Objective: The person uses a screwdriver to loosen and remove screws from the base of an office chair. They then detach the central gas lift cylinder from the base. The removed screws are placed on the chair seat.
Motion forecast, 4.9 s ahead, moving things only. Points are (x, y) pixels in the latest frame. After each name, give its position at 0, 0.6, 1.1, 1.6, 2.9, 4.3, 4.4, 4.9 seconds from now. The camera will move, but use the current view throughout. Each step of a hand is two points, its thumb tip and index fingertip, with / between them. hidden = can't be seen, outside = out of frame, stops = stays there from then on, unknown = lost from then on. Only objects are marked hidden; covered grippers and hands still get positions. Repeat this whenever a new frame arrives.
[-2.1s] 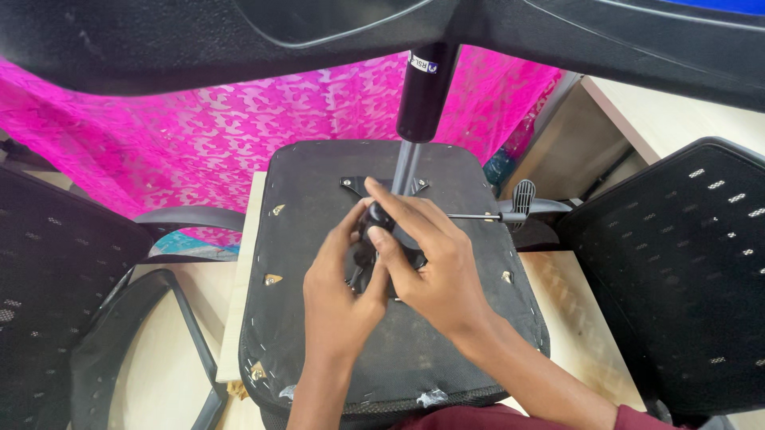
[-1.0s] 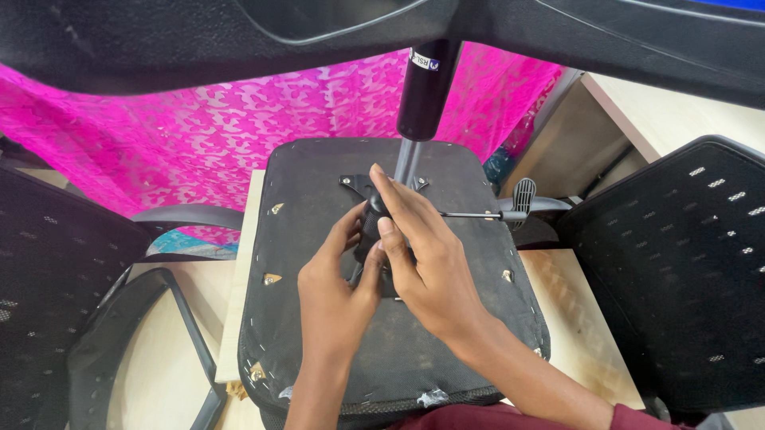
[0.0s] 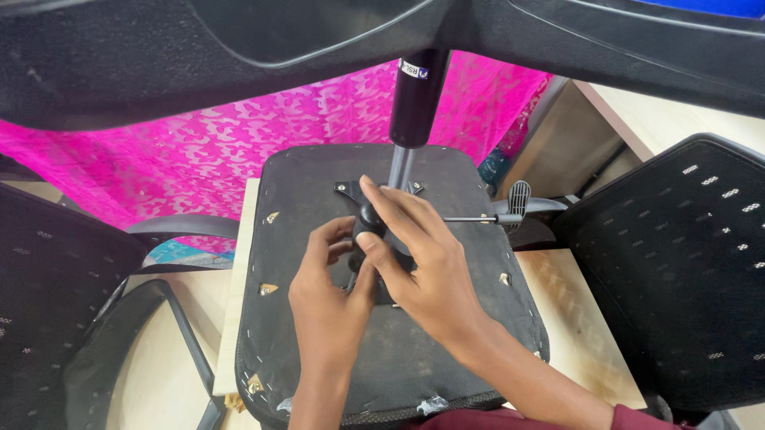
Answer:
left hand: (377, 252)/(347, 219) (387, 251)/(347, 220) (382, 253)/(355, 209) (380, 252)/(358, 206) (381, 253)/(356, 207) (385, 256)/(370, 210) (386, 254)/(369, 207) (377, 280)/(337, 247)
right hand: (364, 239)/(367, 184) (359, 250)/(361, 196) (356, 245)/(356, 196) (368, 238)/(364, 185) (364, 238)/(360, 183) (371, 241)/(372, 188) (375, 240)/(375, 185) (371, 241)/(367, 190)

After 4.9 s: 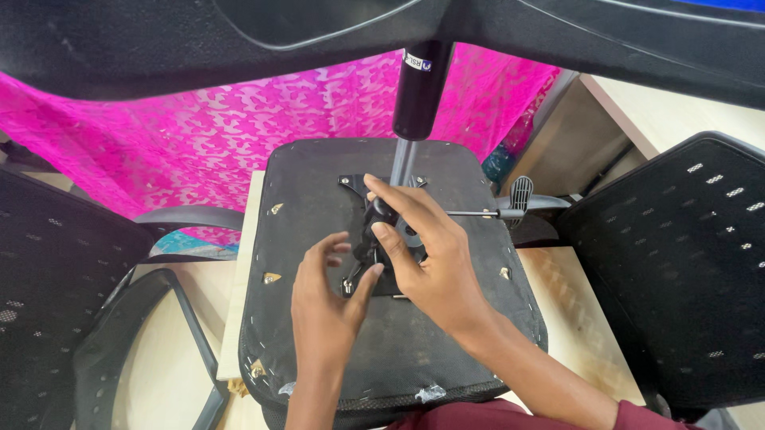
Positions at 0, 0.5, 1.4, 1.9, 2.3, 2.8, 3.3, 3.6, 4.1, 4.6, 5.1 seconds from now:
black-handled screwdriver: (369, 236) (366, 243) (380, 232) (405, 225) (417, 225) (489, 183) (473, 157) (459, 159) (457, 156) (449, 144) (447, 143)
small silver screw: (347, 285) (348, 283) (347, 280) (371, 289) (374, 298) (381, 300) hidden hidden hidden hidden hidden
left hand: (379, 270)/(340, 237) (354, 293)/(345, 284) (350, 284)/(338, 288) (373, 297)/(371, 283) (380, 302)/(375, 289) (375, 293)/(370, 278) (448, 212)/(431, 197) (445, 208)/(433, 219) (436, 208)/(435, 231) stops
right hand: (374, 228)/(371, 179) (367, 234)/(363, 193) (403, 215)/(390, 182) (425, 206)/(428, 172) (440, 209)/(448, 176) (538, 162)/(566, 136) (487, 137)/(511, 123) (464, 145)/(484, 132) (463, 141)/(483, 128) (459, 118)/(466, 99) (455, 121)/(467, 101)

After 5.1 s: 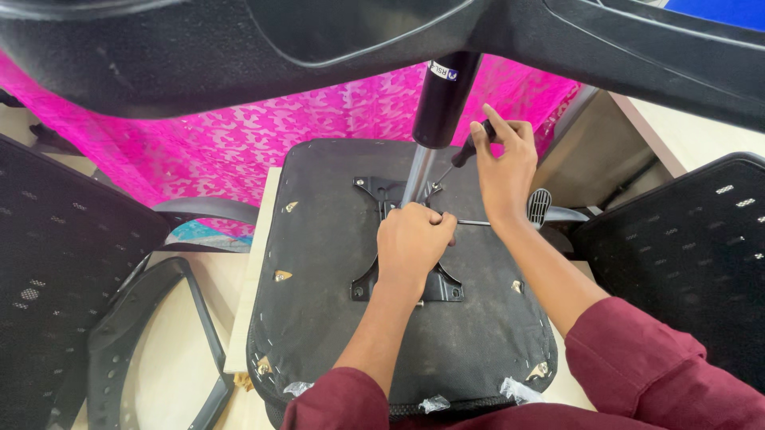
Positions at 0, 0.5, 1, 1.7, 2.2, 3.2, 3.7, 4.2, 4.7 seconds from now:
right hand: (475, 130)/(488, 110) (470, 129)/(481, 110) (469, 128)/(477, 108) (483, 114)/(488, 88) (478, 110)/(485, 89) (480, 125)/(488, 108) (480, 124)/(488, 99) stops

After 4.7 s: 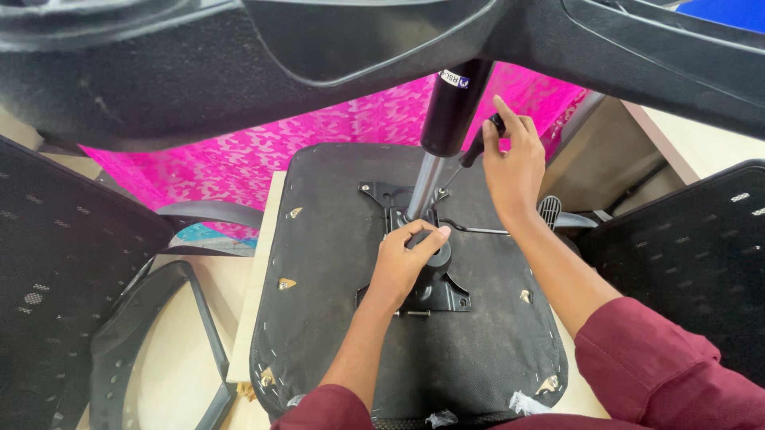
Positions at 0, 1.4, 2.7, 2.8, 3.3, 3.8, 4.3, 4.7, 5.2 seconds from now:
left hand: (445, 231)/(441, 244) (448, 286)/(412, 229) (450, 284)/(413, 243) stops

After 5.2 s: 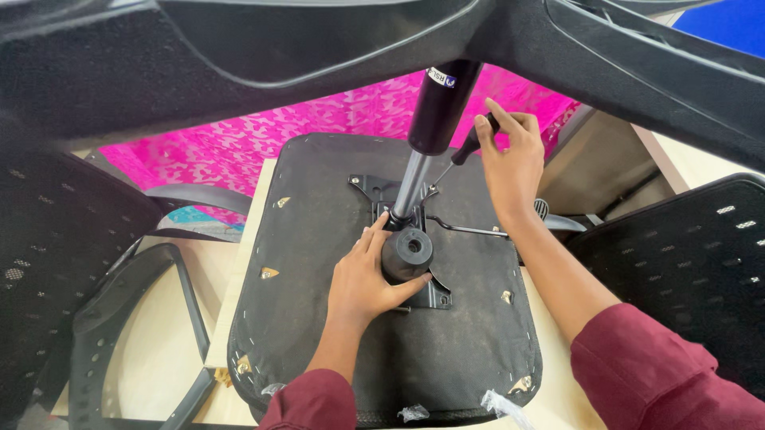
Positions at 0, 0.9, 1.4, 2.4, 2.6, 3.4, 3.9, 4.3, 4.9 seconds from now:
left hand: (427, 278)/(393, 235) (421, 278)/(391, 225) (409, 252)/(397, 228) (409, 231)/(421, 241) stops
right hand: (482, 125)/(492, 107) (482, 112)/(491, 96) (473, 112)/(489, 93) (480, 117)/(488, 94) (475, 111)/(488, 89) (477, 113)/(483, 81) (479, 116)/(485, 92) (476, 117)/(483, 92) (472, 114)/(477, 93)

